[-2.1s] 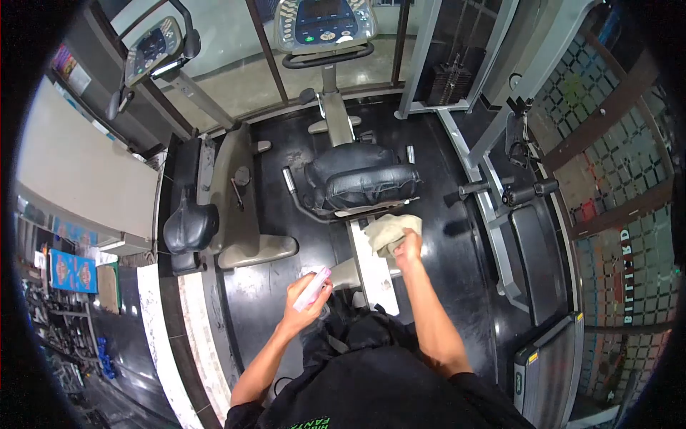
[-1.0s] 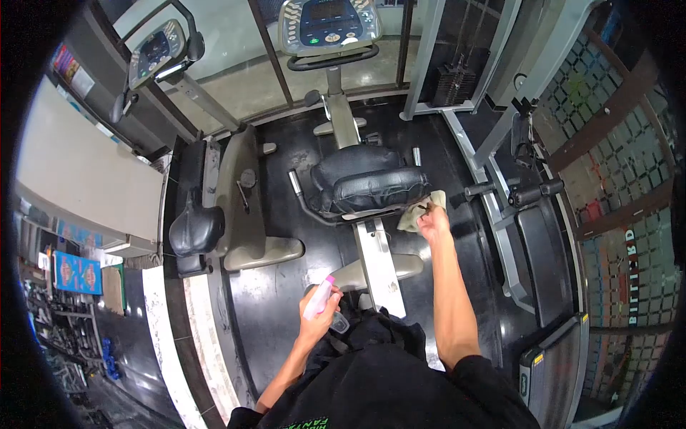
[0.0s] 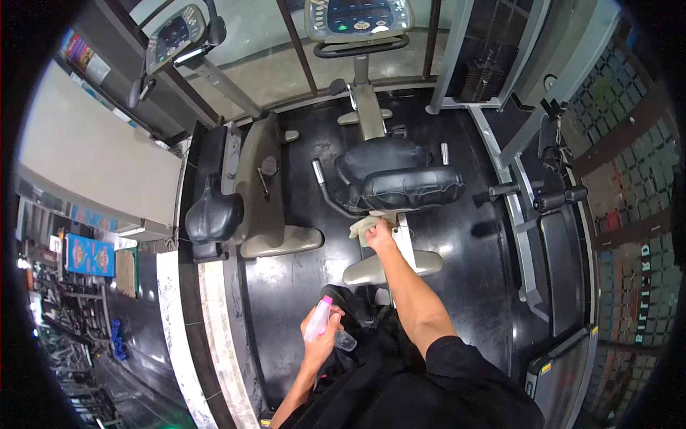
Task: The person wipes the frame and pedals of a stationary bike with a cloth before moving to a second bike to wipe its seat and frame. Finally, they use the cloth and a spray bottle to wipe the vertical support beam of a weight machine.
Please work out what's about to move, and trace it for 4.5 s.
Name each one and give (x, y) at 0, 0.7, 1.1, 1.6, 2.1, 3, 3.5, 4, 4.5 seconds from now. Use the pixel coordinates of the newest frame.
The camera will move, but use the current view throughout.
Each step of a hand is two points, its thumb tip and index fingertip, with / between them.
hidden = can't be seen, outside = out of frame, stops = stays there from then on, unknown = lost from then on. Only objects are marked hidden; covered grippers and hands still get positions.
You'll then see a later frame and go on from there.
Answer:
beige cleaning cloth: (363, 227) (354, 242) (333, 218) (398, 249) (422, 219) (454, 242) (403, 334) (425, 302) (433, 316)
clear spray bottle with pink nozzle: (324, 323) (325, 315) (314, 321) (325, 318) (323, 319) (312, 303) (322, 306) (341, 311) (361, 320)
left hand: (338, 313)/(337, 309) (340, 305)/(339, 301) (324, 309)/(328, 306) (337, 306)/(338, 302) (338, 310)/(337, 305) (328, 300)/(328, 296) (336, 308)/(338, 304) (353, 315)/(355, 311) (373, 321)/(374, 319)
right hand: (378, 216)/(377, 213) (360, 236)/(355, 234) (355, 216)/(350, 212) (433, 252)/(430, 249) (445, 206)/(440, 201) (473, 261)/(470, 249) (428, 341)/(425, 332) (412, 309)/(411, 298) (431, 324)/(433, 321)

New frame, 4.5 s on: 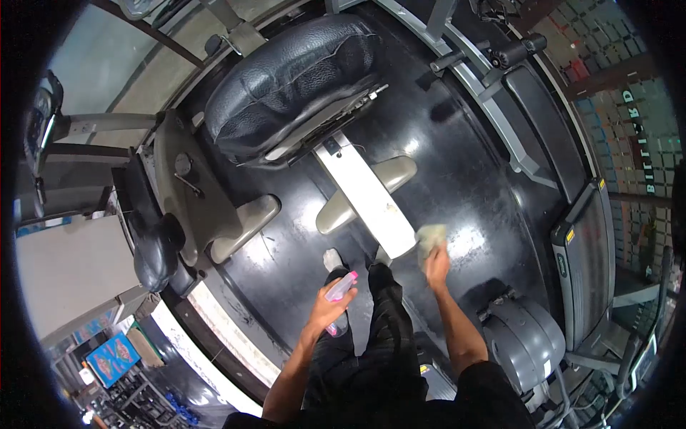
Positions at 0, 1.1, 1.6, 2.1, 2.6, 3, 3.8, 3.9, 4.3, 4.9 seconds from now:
beige cleaning cloth: (431, 238) (423, 226) (405, 257) (356, 237) (372, 242) (352, 216) (376, 241) (376, 241) (378, 235) (356, 216)
clear spray bottle with pink nozzle: (340, 294) (357, 290) (339, 298) (315, 312) (298, 324) (295, 320) (310, 311) (311, 310) (317, 308) (326, 298)
left hand: (356, 290)/(356, 284) (373, 285)/(371, 278) (355, 291)/(354, 284) (326, 302)/(325, 295) (305, 315)/(305, 310) (303, 311)/(303, 305) (320, 303)/(319, 296) (322, 301)/(322, 295) (327, 299)/(327, 293) (337, 290)/(335, 284)
right hand: (432, 249)/(434, 244) (421, 236)/(422, 236) (419, 267)/(408, 258) (366, 244)/(359, 242) (372, 257)/(369, 260) (371, 220)/(355, 217) (393, 258)/(374, 238) (394, 258)/(374, 238) (395, 241)/(381, 231) (369, 222)/(356, 218)

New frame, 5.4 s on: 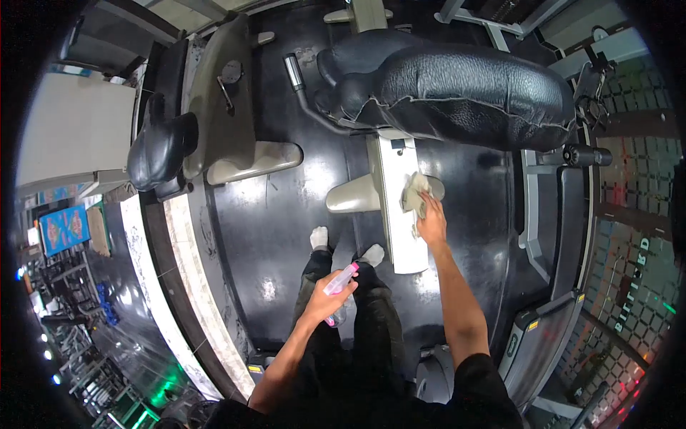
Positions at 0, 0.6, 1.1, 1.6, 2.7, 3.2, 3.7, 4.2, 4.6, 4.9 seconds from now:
beige cleaning cloth: (416, 194) (438, 226) (410, 241) (415, 183) (376, 148) (432, 177) (400, 213) (370, 160) (384, 252) (347, 196)
clear spray bottle with pink nozzle: (339, 286) (343, 285) (345, 286) (326, 289) (272, 268) (278, 271) (266, 264) (263, 261) (254, 261) (266, 263)
left hand: (355, 284)/(355, 276) (361, 283)/(360, 275) (363, 284)/(362, 275) (343, 286)/(342, 278) (285, 265)/(286, 260) (291, 267)/(292, 263) (279, 260)/(281, 255) (276, 257)/(280, 250) (266, 256)/(269, 249) (278, 259)/(280, 254)
right hand: (419, 214)/(420, 200) (435, 233)/(439, 230) (420, 257)/(418, 233) (409, 203)/(416, 196) (378, 163)/(377, 153) (424, 187)/(434, 181) (403, 239)/(404, 215) (378, 185)/(375, 166) (396, 266)/(390, 246) (361, 206)/(352, 192)

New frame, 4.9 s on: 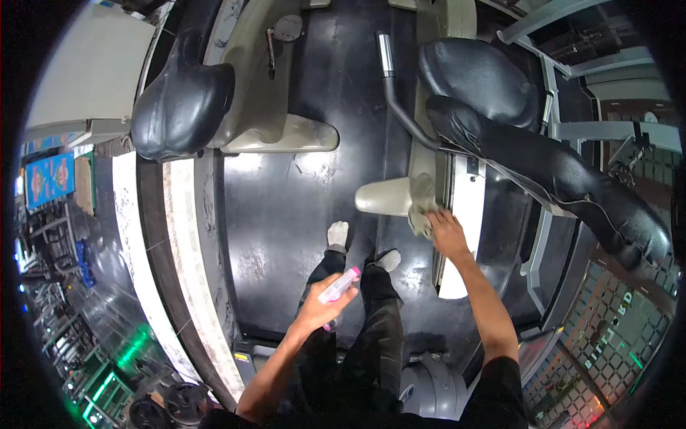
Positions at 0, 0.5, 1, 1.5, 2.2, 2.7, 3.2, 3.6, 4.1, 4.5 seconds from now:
beige cleaning cloth: (422, 217) (425, 242) (402, 291) (500, 250) (478, 300) (484, 223) (480, 288) (476, 287) (440, 312) (451, 355)
clear spray bottle with pink nozzle: (337, 292) (335, 292) (355, 305) (432, 327) (477, 324) (479, 323) (492, 317) (493, 322) (473, 348) (460, 399)
left hand: (356, 291)/(354, 281) (353, 291)/(351, 280) (374, 305)/(374, 295) (450, 331)/(449, 318) (488, 325)/(484, 314) (486, 324)/(483, 317) (499, 319)/(495, 311) (501, 324)/(497, 316) (485, 350)/(486, 336) (469, 406)/(481, 385)
right hand: (435, 231)/(430, 215) (420, 259)/(425, 252) (412, 297)/(411, 292) (496, 270)/(506, 254) (475, 318)/(479, 307) (481, 238)/(486, 222) (485, 291)/(479, 287) (472, 294)/(470, 287) (444, 312)/(441, 304) (456, 361)/(454, 350)

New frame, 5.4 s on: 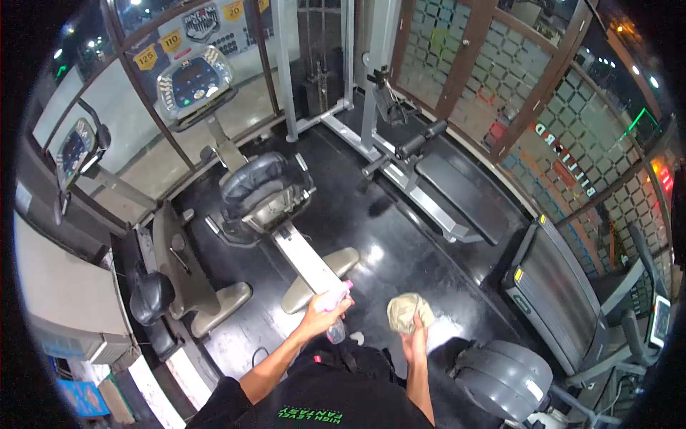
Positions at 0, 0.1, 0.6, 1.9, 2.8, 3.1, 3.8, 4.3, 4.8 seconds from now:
beige cleaning cloth: (408, 312) (419, 299) (425, 254) (365, 115) (320, 124) (292, 133) (295, 152) (306, 161) (298, 156)
clear spray bottle with pink nozzle: (334, 304) (343, 296) (371, 222) (339, 146) (334, 152) (335, 155) (349, 172) stops
left hand: (348, 302)/(351, 286) (358, 294)/(360, 280) (382, 216)/(378, 205) (341, 138)/(338, 141) (329, 145)/(328, 150) (330, 149)/(329, 154) (343, 168)/(343, 171) stops
right hand: (417, 314)/(416, 307) (428, 301)/(425, 294) (433, 251)/(430, 248) (366, 107)/(363, 115) (317, 122)/(315, 125) (298, 134)/(293, 134) (302, 149)/(295, 150) (310, 154)/(303, 156) (302, 151)/(294, 153)

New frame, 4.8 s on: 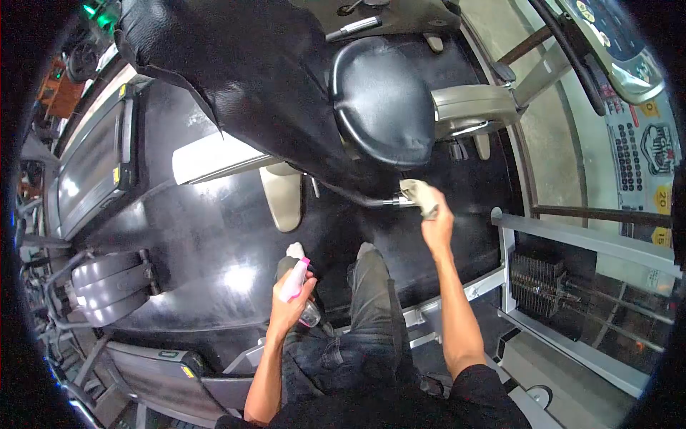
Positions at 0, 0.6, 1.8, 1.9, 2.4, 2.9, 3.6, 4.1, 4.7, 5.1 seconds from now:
beige cleaning cloth: (420, 196) (398, 205) (341, 205) (322, 201) (304, 185) (383, 215) (439, 198) (443, 212) (413, 209) (447, 219)
clear spray bottle with pink nozzle: (297, 285) (296, 286) (281, 287) (280, 288) (271, 286) (277, 283) (355, 286) (407, 269) (358, 228) (390, 241)
left hand: (314, 280)/(311, 274) (311, 281)/(308, 273) (294, 280)/(292, 277) (292, 282)/(291, 279) (282, 279)/(281, 277) (291, 276)/(289, 272) (378, 281)/(372, 271) (427, 273)/(423, 263) (379, 239)/(378, 230) (408, 255)/(409, 245)
right hand: (430, 210)/(430, 189) (413, 224)/(413, 202) (340, 210)/(333, 193) (330, 206)/(318, 191) (310, 196)/(298, 195) (395, 231)/(385, 214) (453, 219)/(463, 198) (429, 228)/(435, 215) (405, 215)/(413, 217) (436, 213)/(440, 213)

